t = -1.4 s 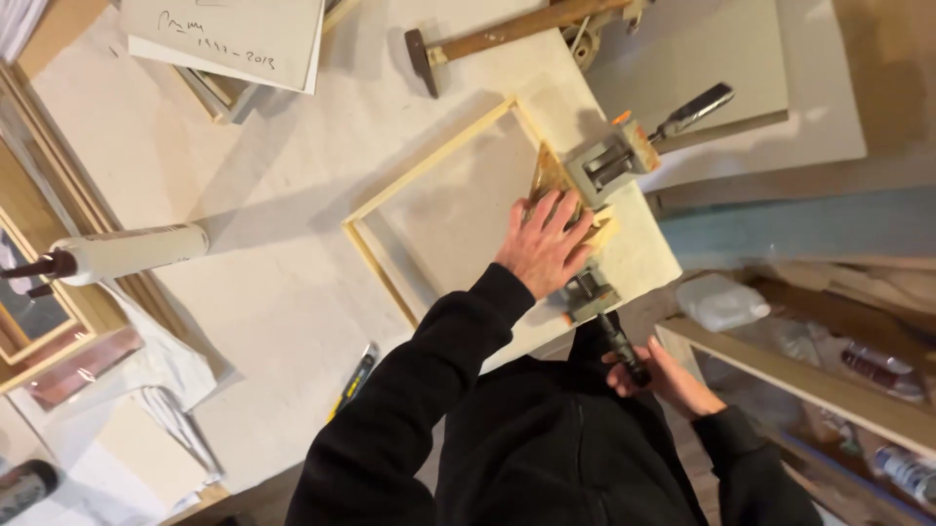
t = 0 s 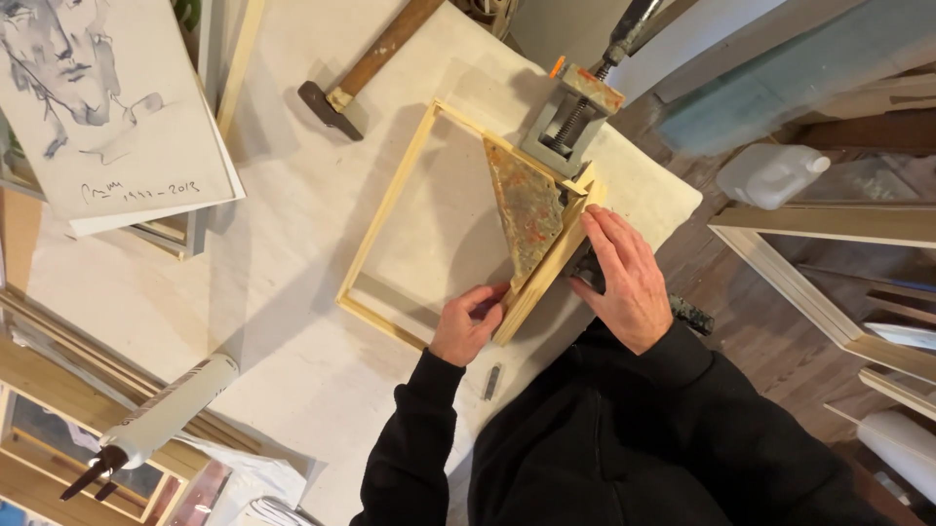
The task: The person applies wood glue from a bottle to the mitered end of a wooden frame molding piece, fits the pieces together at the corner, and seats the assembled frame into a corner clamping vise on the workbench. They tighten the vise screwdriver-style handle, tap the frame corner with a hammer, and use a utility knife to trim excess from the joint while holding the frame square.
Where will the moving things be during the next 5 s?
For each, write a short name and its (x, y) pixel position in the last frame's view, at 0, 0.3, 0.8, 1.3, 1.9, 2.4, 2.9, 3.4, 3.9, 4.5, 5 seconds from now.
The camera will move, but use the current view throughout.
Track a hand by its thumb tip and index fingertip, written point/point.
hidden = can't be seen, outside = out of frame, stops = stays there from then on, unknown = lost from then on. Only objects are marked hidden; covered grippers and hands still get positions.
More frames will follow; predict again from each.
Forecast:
mitered wooden molding piece: (547, 269) (542, 272) (543, 275) (543, 274) (545, 273) (558, 269) (559, 279) (559, 279) (556, 281) (565, 278) (549, 283)
left hand: (500, 306)/(505, 285) (500, 306)/(507, 287) (501, 304)/(507, 286) (502, 305)/(507, 288) (506, 301)/(510, 285) (562, 268)/(582, 221) (572, 271)/(591, 214) (573, 268)/(581, 221) (574, 270)/(587, 217) stops
right hand: (573, 285)/(586, 212) (577, 284)/(580, 222) (577, 287)/(580, 228) (588, 214)/(610, 193) (587, 206)/(600, 197) (597, 198)/(604, 197) (612, 220)/(608, 204) (620, 238)/(612, 201) (637, 253)/(633, 226) (564, 343)/(558, 340) (534, 316)/(531, 299)

